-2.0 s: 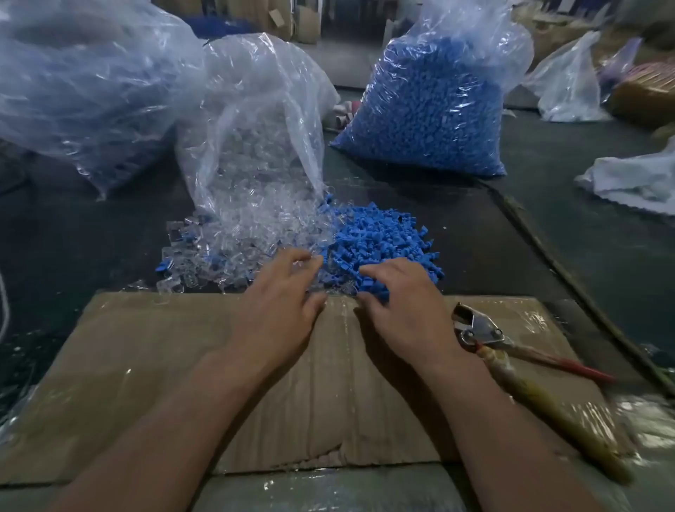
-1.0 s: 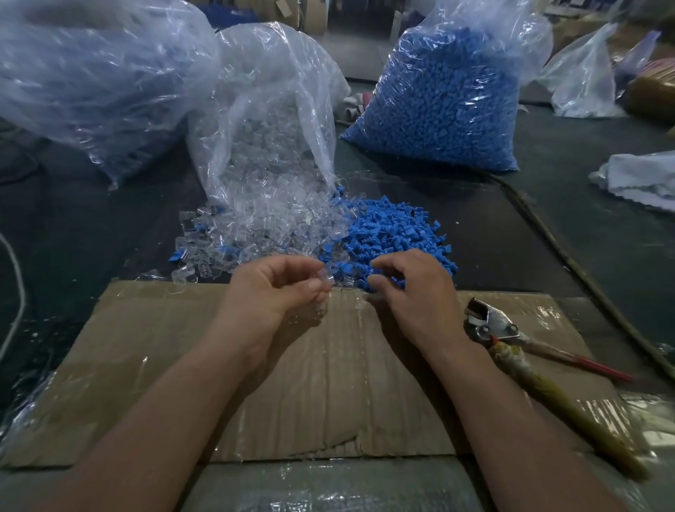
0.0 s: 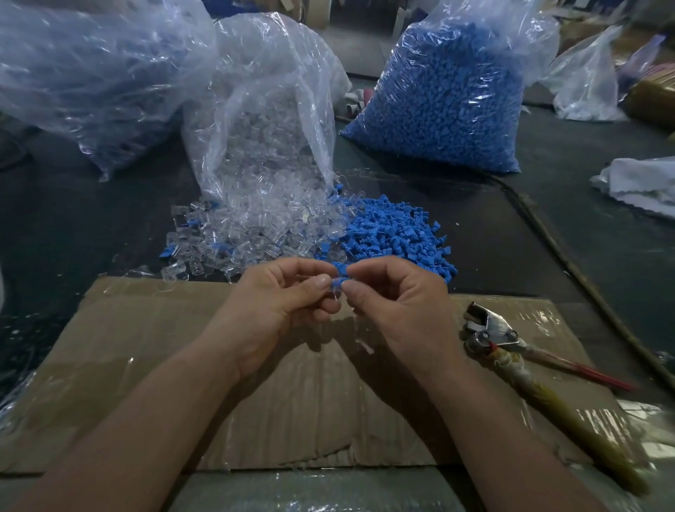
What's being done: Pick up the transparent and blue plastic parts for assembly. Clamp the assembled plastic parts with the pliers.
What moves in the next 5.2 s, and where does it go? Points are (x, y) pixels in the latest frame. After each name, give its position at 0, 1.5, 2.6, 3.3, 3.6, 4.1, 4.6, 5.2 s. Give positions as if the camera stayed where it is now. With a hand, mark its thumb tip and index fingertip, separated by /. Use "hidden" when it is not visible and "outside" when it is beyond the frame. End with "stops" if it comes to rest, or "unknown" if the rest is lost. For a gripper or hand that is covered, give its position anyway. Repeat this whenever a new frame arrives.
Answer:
pliers with red and yellow handles: (522, 363) (522, 363) (522, 363) (522, 363) (614, 382) (356, 294) (382, 319) (421, 245)
clear plastic part: (332, 287) (336, 298) (331, 301) (327, 294) (325, 292) (313, 280) (311, 276) (309, 271)
blue plastic part: (339, 282) (342, 298) (336, 300) (333, 293) (330, 291) (316, 276) (313, 271) (310, 265)
left hand: (331, 288)/(342, 281) (335, 306)/(338, 291) (334, 310)/(336, 306) (335, 309)/(336, 299) (333, 306)/(334, 298) (315, 284)/(311, 276) (314, 286)/(310, 276) (307, 277)/(306, 266)
right hand: (337, 287)/(337, 271) (334, 311)/(335, 274) (333, 303)/(328, 280) (410, 327)/(419, 272) (453, 310)/(437, 275) (309, 291)/(317, 250) (395, 358)/(393, 279) (411, 274)/(416, 271)

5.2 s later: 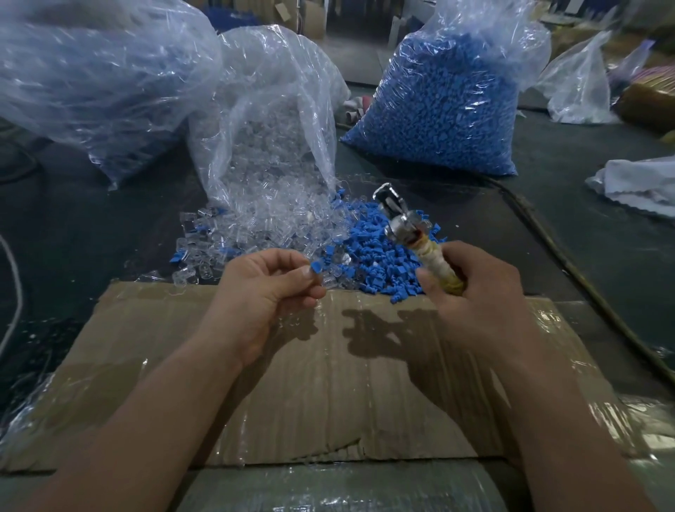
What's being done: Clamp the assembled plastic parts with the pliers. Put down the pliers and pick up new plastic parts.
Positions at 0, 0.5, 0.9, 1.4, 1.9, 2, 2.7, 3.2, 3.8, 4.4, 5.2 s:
pliers with red and yellow handles: (424, 245) (364, 282) (361, 284) (356, 286) (377, 303) (374, 307) (354, 322) stops
clear plastic part: (315, 273) (311, 262) (312, 263) (309, 263) (315, 377) (315, 393) (303, 405) stops
blue plastic part: (316, 267) (311, 254) (312, 255) (308, 255) (318, 375) (318, 395) (309, 407) stops
clear plastic part: hidden hidden hidden hidden hidden hidden hidden (288, 266) (307, 273) (309, 269) (315, 272)
blue plastic part: hidden hidden hidden hidden hidden hidden hidden hidden hidden (364, 250) (319, 266)
left hand: (314, 278)/(313, 268) (316, 265)/(313, 258) (317, 265)/(314, 257) (313, 265)/(311, 259) (314, 376)/(327, 364) (310, 395)/(328, 377) (284, 274)/(281, 274) (290, 272)/(301, 252) (312, 283)/(307, 278) (306, 275)/(310, 265) (319, 277)/(316, 269)
right hand: (414, 274)/(419, 271) (362, 301)/(368, 260) (358, 303)/(363, 273) (352, 310)/(361, 293) (362, 332)/(383, 277) (362, 340)/(378, 280) (344, 361)/(351, 283) (359, 267)/(357, 261) (345, 269)/(341, 258) (364, 250)/(357, 234) (313, 272)/(315, 266)

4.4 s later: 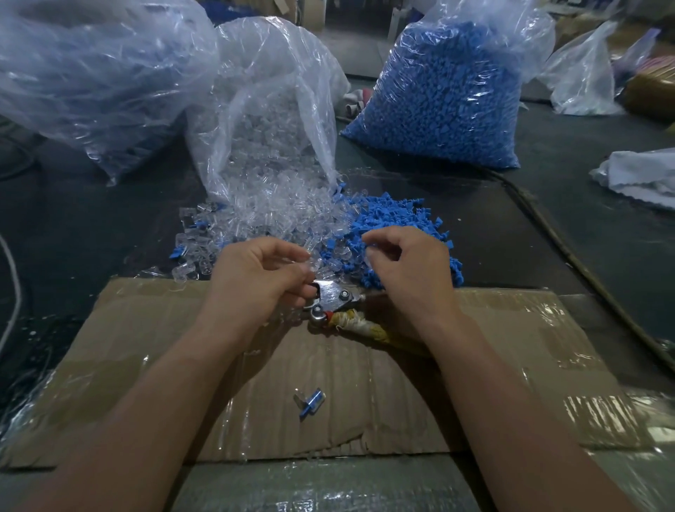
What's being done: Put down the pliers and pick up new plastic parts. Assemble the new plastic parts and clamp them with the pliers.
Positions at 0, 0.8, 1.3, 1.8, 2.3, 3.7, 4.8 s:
pliers with red and yellow handles: (359, 320) (359, 320) (359, 320) (359, 320) (359, 320) (353, 256) (346, 270)
clear plastic part: (310, 264) (316, 267) (317, 263) (316, 270) (313, 267) (299, 246) (299, 253)
blue plastic part: (366, 245) (320, 260) (320, 260) (321, 268) (316, 264) (299, 238) (298, 246)
left hand: (307, 270)/(312, 260) (320, 272)/(317, 264) (322, 272)/(318, 262) (317, 279)/(315, 269) (315, 274)/(308, 264) (298, 252)/(295, 242) (303, 253)/(301, 249)
right hand: (366, 245)/(358, 228) (315, 267)/(316, 261) (317, 273)/(316, 239) (318, 276)/(314, 247) (344, 288)/(344, 257) (362, 282)/(360, 259) (350, 291)/(353, 283)

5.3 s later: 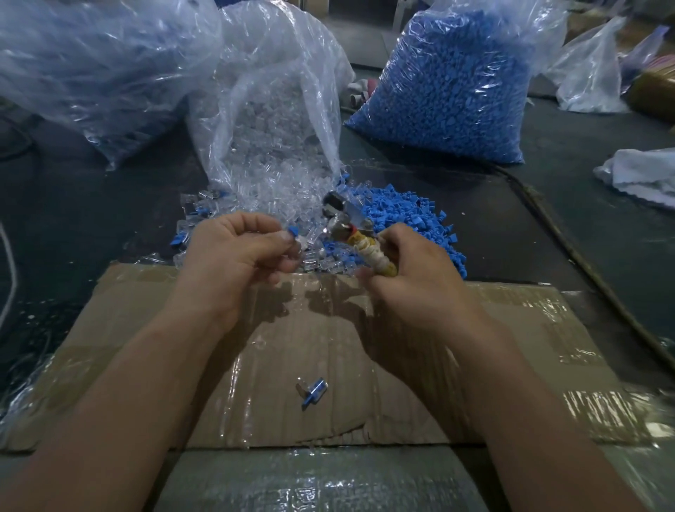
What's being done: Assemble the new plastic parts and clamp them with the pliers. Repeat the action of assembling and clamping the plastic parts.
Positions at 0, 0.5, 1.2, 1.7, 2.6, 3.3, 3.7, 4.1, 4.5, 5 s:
pliers with red and yellow handles: (365, 245) (344, 298) (348, 306) (360, 315) stops
clear plastic part: (293, 236) (328, 371) (332, 390) stops
blue plastic part: (293, 230) (335, 371) (337, 386) stops
clear plastic part: hidden hidden hidden hidden (309, 238) (332, 250) (338, 259) (334, 255) (332, 258) (327, 262)
blue plastic part: hidden hidden hidden hidden (392, 236) (352, 237) (342, 251) (339, 252) (335, 253) (332, 261)
left hand: (294, 243)/(285, 233) (324, 368)/(338, 360) (298, 254)/(301, 221) (299, 251)/(300, 231) (310, 253)/(312, 223) (324, 258)/(337, 240) (334, 266)/(341, 246) (332, 261)/(332, 251) (334, 259)/(343, 257) (329, 268)/(327, 263)
right hand: (350, 271)/(368, 256) (329, 331)/(349, 284) (331, 329)/(345, 280) (392, 240)/(389, 237) (381, 239)/(383, 226) (351, 247)/(350, 228) (335, 256)/(340, 243) (336, 266)/(330, 244) (339, 262)/(330, 244) (326, 280)/(319, 243)

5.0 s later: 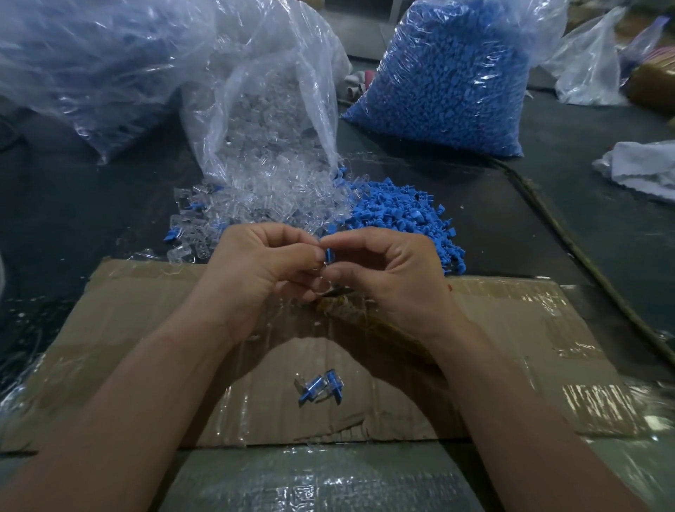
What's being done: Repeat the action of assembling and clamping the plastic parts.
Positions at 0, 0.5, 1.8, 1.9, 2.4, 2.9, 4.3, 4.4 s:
pliers with red and yellow handles: (354, 311) (354, 311) (350, 282) (359, 263) (356, 244) (349, 249) (345, 252) (352, 248)
clear plastic part: (324, 257) (328, 255) (297, 229) (294, 225) (302, 227) (299, 226) (294, 231) (286, 223)
blue plastic part: (329, 255) (334, 253) (298, 223) (294, 217) (302, 220) (297, 219) (293, 223) (286, 216)
left hand: (326, 263)/(324, 258) (329, 271)/(328, 254) (297, 233)/(296, 228) (293, 227)/(293, 222) (303, 236)/(301, 227) (301, 233)/(298, 224) (297, 229)/(293, 226) (284, 224)/(284, 219)
right hand: (322, 275)/(316, 237) (331, 259)/(331, 218) (359, 297)/(366, 287) (374, 284)/(376, 275) (364, 277)/(368, 256) (355, 283)/(358, 261) (342, 279)/(344, 253) (356, 275)/(355, 250)

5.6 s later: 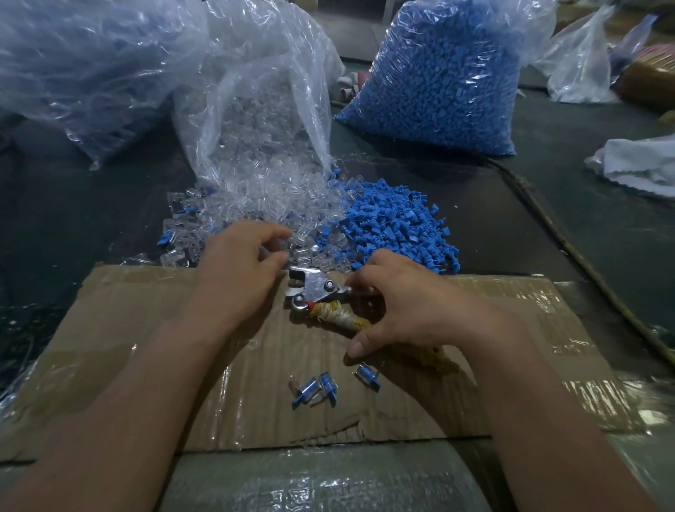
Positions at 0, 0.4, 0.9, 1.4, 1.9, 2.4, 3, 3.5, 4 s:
clear plastic part: hidden hidden (277, 237) (293, 239) (312, 244) (323, 252) (323, 251) (325, 252) (328, 258)
blue plastic part: hidden hidden hidden hidden (338, 233) (330, 248) (327, 246) (330, 249) (333, 257)
left hand: (287, 249)/(291, 223) (293, 252)/(299, 233) (271, 239)/(273, 245) (293, 250)/(295, 237) (308, 244)/(308, 245) (327, 259)/(327, 243) (327, 253)/(329, 241) (327, 258)/(325, 249) (328, 265)/(328, 254)
right hand: (336, 352)/(336, 278) (334, 314)/(336, 287) (361, 257)/(358, 248) (351, 268)/(352, 268) (335, 237)/(336, 227) (334, 243)/(329, 240) (321, 253)/(322, 241) (323, 265)/(317, 238) (322, 272)/(318, 238)

